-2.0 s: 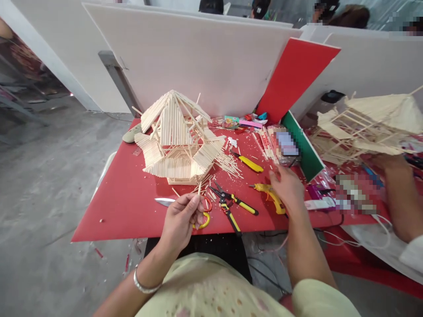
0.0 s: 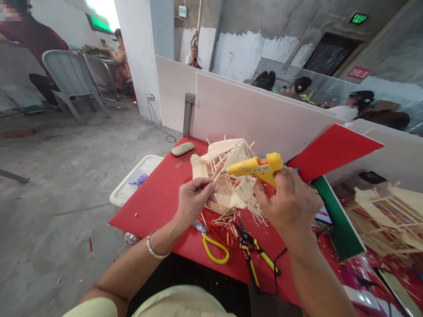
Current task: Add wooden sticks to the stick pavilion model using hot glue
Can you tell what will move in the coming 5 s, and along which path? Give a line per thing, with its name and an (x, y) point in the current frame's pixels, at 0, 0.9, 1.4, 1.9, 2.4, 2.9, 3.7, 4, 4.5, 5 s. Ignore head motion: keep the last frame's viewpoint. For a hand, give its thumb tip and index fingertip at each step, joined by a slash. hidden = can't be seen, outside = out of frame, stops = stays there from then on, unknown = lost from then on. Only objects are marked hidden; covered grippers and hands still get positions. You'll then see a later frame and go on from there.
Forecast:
yellow hot glue gun: (259, 167) (260, 164) (257, 166) (260, 158) (254, 156) (269, 153) (261, 150) stops
short wooden stick: (217, 177) (217, 174) (218, 172) (219, 168) (221, 165) (225, 162) stops
left hand: (217, 183)/(216, 185) (216, 181)/(216, 184) (217, 177)/(218, 183) (220, 173)/(219, 179) (223, 170)/(222, 175) (226, 167)/(223, 174) stops
right hand: (262, 181)/(270, 172) (262, 177)/(270, 167) (256, 177)/(268, 168) (263, 171)/(273, 161) (262, 168)/(267, 161) (271, 168)/(280, 158) (267, 166)/(273, 151) stops

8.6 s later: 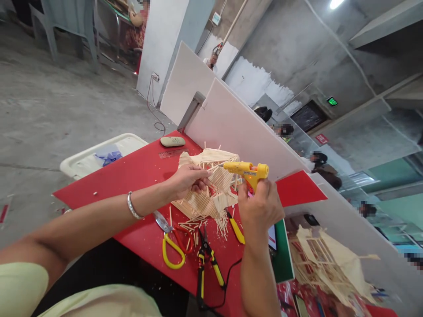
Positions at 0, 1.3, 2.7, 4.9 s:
yellow hot glue gun: (249, 171) (253, 174) (276, 269) (269, 253)
left hand: (214, 173)/(209, 179) (213, 177)/(208, 179) (228, 251)/(222, 252) (214, 238)/(208, 238)
right hand: (248, 184)/(258, 177) (248, 184)/(260, 182) (249, 269)/(254, 261) (226, 221)/(228, 217)

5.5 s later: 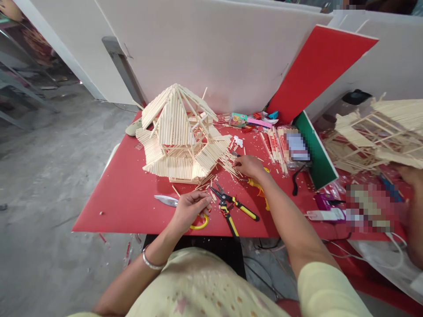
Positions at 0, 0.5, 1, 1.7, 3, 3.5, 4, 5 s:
yellow hot glue gun: (258, 187) (258, 187) (258, 187) (258, 187) (274, 180) (258, 164) (221, 128) (184, 101)
short wooden stick: hidden hidden hidden (210, 198) (153, 161) (146, 140) (146, 135) (147, 131)
left hand: (211, 197)/(211, 200) (211, 198)/(211, 201) (210, 200)/(209, 204) (208, 199)/(211, 205) (154, 165)/(159, 166) (144, 144)/(150, 149) (147, 137)/(152, 148) (150, 136)/(153, 145)
right hand: (235, 167)/(236, 165) (223, 162)/(225, 158) unknown

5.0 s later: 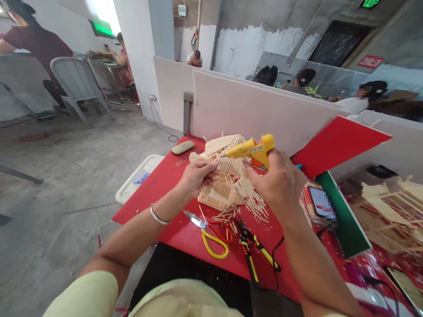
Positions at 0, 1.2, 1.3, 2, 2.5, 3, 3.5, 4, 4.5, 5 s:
yellow hot glue gun: (254, 150) (249, 149) (249, 149) (251, 150) (247, 154) (245, 157) (246, 156) (249, 151) (246, 151) (245, 152)
right hand: (249, 162)/(265, 151) (254, 162)/(261, 154) (254, 162)/(261, 154) (256, 163)/(263, 153) (252, 166)/(260, 156) (253, 169)/(257, 157) (254, 167)/(260, 155) (255, 165)/(260, 154) stops

